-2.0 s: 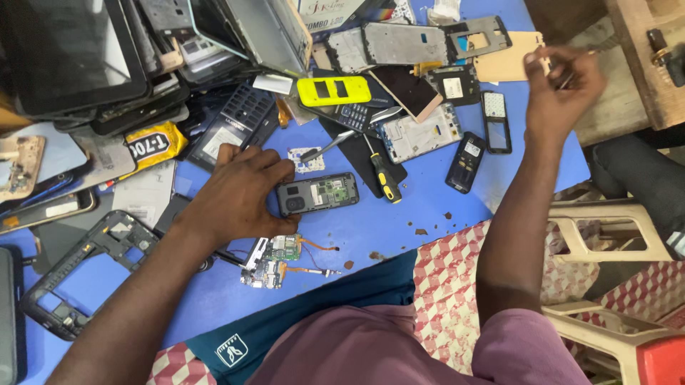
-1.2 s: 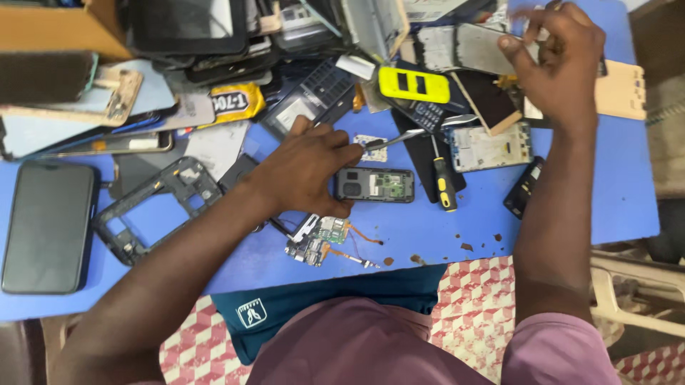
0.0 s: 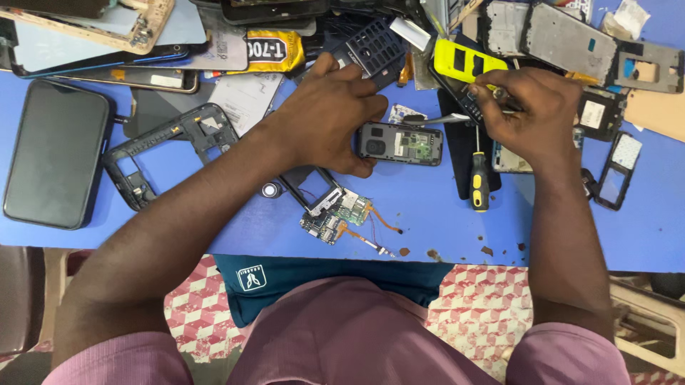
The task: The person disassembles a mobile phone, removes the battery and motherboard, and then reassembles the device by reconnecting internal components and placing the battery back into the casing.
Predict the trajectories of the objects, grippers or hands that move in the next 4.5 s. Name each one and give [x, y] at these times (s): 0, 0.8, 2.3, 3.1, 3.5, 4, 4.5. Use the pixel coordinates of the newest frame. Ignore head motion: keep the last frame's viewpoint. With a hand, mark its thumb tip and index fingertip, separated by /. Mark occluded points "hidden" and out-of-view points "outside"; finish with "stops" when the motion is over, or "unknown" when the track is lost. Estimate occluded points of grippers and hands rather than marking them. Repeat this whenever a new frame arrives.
grey phone with exposed green board: [400, 143] [395, 127] stops
dark blue phone faceplate with keypad holes: [362, 61] [368, 56] [353, 52] [364, 27] [356, 34] [361, 45] [350, 48]
left hand: [367, 170]/[372, 119] [361, 77]/[354, 62] [334, 87]/[332, 48] [318, 59]/[334, 48] [314, 44]/[334, 35] [297, 43]/[315, 34] [333, 79]/[337, 67]
right hand: [481, 85]/[487, 84] [475, 91]/[483, 89] [473, 94]/[483, 91] [467, 87]/[480, 86] stops

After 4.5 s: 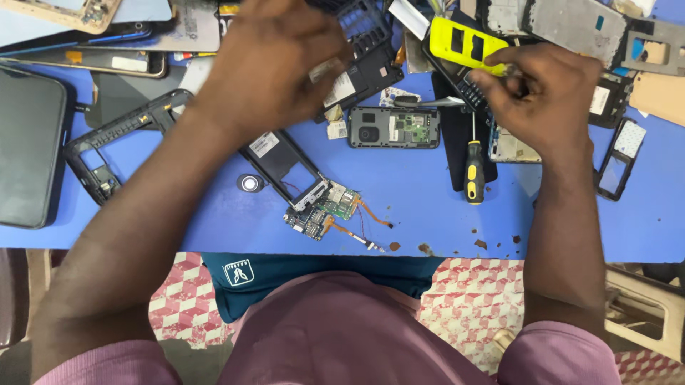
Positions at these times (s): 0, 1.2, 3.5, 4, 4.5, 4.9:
small metal precision screwdriver: [515, 83] [512, 84] hidden hidden hidden [639, 115]
grey phone with exposed green board: [394, 127] [394, 127] [394, 127] [385, 118] [381, 119] [380, 117]
neon yellow phone casing: [468, 46] [468, 46] [468, 46] [468, 46] [468, 46] [454, 74]
dark blue phone faceplate with keypad holes: [349, 37] [299, 26] [224, 64] stops
black phone midframe with white sticker: [359, 79] [336, 77] [312, 44] stops
black phone front with keypad: [462, 82] [462, 82] [462, 82] [462, 82] [462, 82] [454, 94]
rose gold phone screen panel: hidden hidden [547, 84] [547, 84] [525, 67] [535, 80]
left hand: [330, 73]/[335, 59] [316, 99]/[304, 83] [347, 149]/[356, 89] [339, 144]/[347, 95] stops
right hand: [478, 74]/[496, 68] [493, 81]/[501, 79] unknown

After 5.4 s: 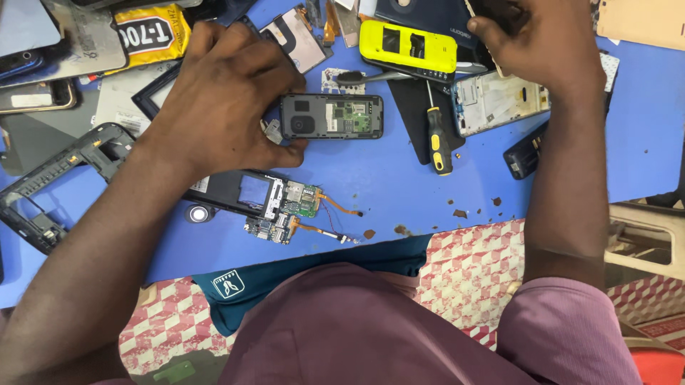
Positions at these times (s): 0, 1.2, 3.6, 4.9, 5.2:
neon yellow phone casing: [408, 47] [408, 47] [408, 47] [431, 10] outside
black phone front with keypad: [415, 72] [415, 72] [415, 72] [427, 31] outside
rose gold phone screen panel: [487, 37] [489, 26] [485, 22] stops
left hand: [296, 150]/[296, 88] [302, 134]/[303, 75] [214, 32]/[205, 14] [247, 60]/[245, 40] [247, 65]/[243, 56]
right hand: [481, 33]/[495, 15] [469, 32]/[470, 12] [510, 2]/outside [452, 25]/[456, 6] outside

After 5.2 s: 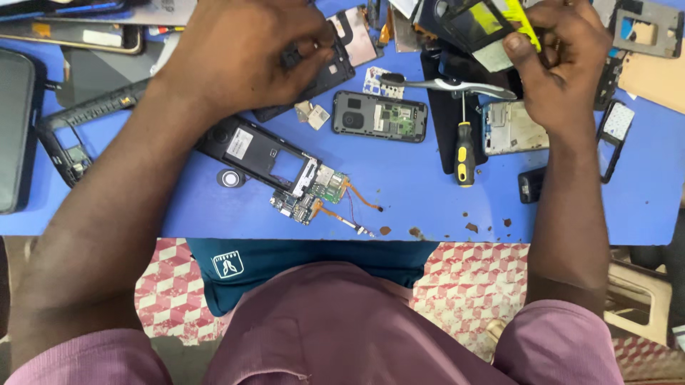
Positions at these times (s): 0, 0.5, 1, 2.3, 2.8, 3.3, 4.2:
grey phone with exposed green board: [379, 117] [379, 117] [379, 117] hidden hidden [354, 76] [354, 76]
neon yellow phone casing: [514, 17] [582, 11] [486, 30] [513, 37] [551, 34] [543, 39] [534, 41]
black phone housing with window and label: [258, 156] [258, 156] [258, 156] [258, 156] [258, 156] [299, 144] hidden
black phone front with keypad: [479, 30] [553, 20] [476, 51] [464, 41] [476, 51] stops
left hand: [316, 57]/[314, 48] [321, 67]/[308, 64] [331, 81]/[323, 61] unknown
right hand: [513, 41]/[526, 25] [579, 4]/[582, 11] [511, 45]/[521, 28] [521, 58]/[530, 51] [542, 51]/[549, 44] [531, 47]/[534, 47] [523, 55]/[530, 49]

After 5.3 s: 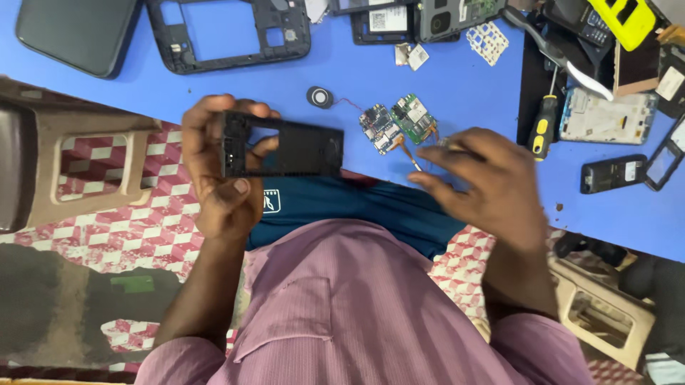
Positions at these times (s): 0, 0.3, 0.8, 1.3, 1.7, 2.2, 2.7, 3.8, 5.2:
small metal precision screwdriver: [449, 144] [423, 136] [422, 155] [425, 165] [427, 168] [490, 178] [537, 121] hidden [499, 171]
black phone housing with window and label: [283, 148] [288, 147] [286, 149] [292, 149] [299, 150] [348, 161] [408, 154] [372, 149] [380, 135]
dark blue circuit board with orange flex cable: [381, 128] [385, 133] [387, 159] [397, 170] [405, 166] [437, 166] [518, 124] [547, 112] [422, 153]
green circuit board: [414, 118] [414, 118] [407, 129] [434, 107] stops
left hand: [241, 177]/[223, 100] [250, 173]/[221, 99] [251, 173]/[229, 107] [262, 174]/[232, 110] [274, 174]/[242, 117] [337, 203]/[308, 157] [399, 191]/[387, 158] [342, 187]/[344, 153] [394, 196]/[373, 142]
right hand: [413, 177]/[425, 147] [387, 165]/[395, 132] [386, 197]/[395, 162] [393, 201]/[409, 171] [387, 205]/[411, 167] [433, 177]/[450, 170] [511, 145]/[516, 126] [536, 135]/[539, 127] [429, 156]/[434, 166]

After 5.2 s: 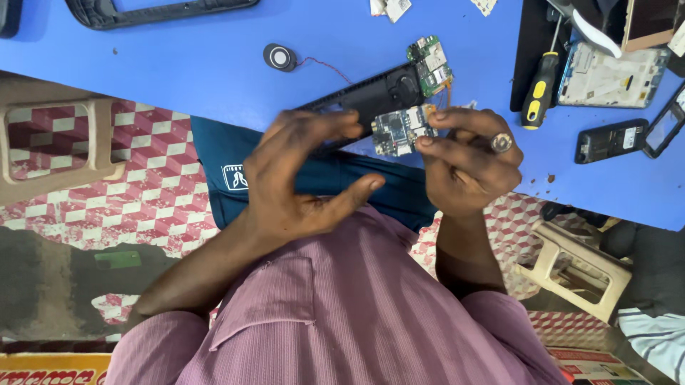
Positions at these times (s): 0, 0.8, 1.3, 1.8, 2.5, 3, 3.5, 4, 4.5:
small metal precision screwdriver: [499, 143] [590, 136] [535, 131] [545, 142] [598, 160] [559, 147] [541, 136] [444, 131] [426, 128]
black phone housing with window and label: [359, 107] [359, 130] [357, 139] [356, 153] [372, 132] stops
dark blue circuit board with orange flex cable: [402, 132] [485, 111] [437, 120] [448, 124] [494, 126] [457, 124] [447, 124] [388, 129] [387, 134]
left hand: [377, 179]/[348, 117] [331, 135]/[324, 115] [336, 125]/[328, 111] [336, 149]/[341, 134] [338, 168]/[354, 164] [348, 176]/[354, 159] [359, 174]/[347, 107] [357, 168]/[347, 119] [354, 170]/[352, 120]
right hand: [419, 128]/[424, 140] [484, 118]/[500, 121] [446, 121]/[460, 128] [454, 126]/[467, 132] [491, 138]/[517, 138] [467, 128]/[479, 136] [452, 130]/[463, 133] [413, 136]/[395, 134] [425, 141]/[394, 131]

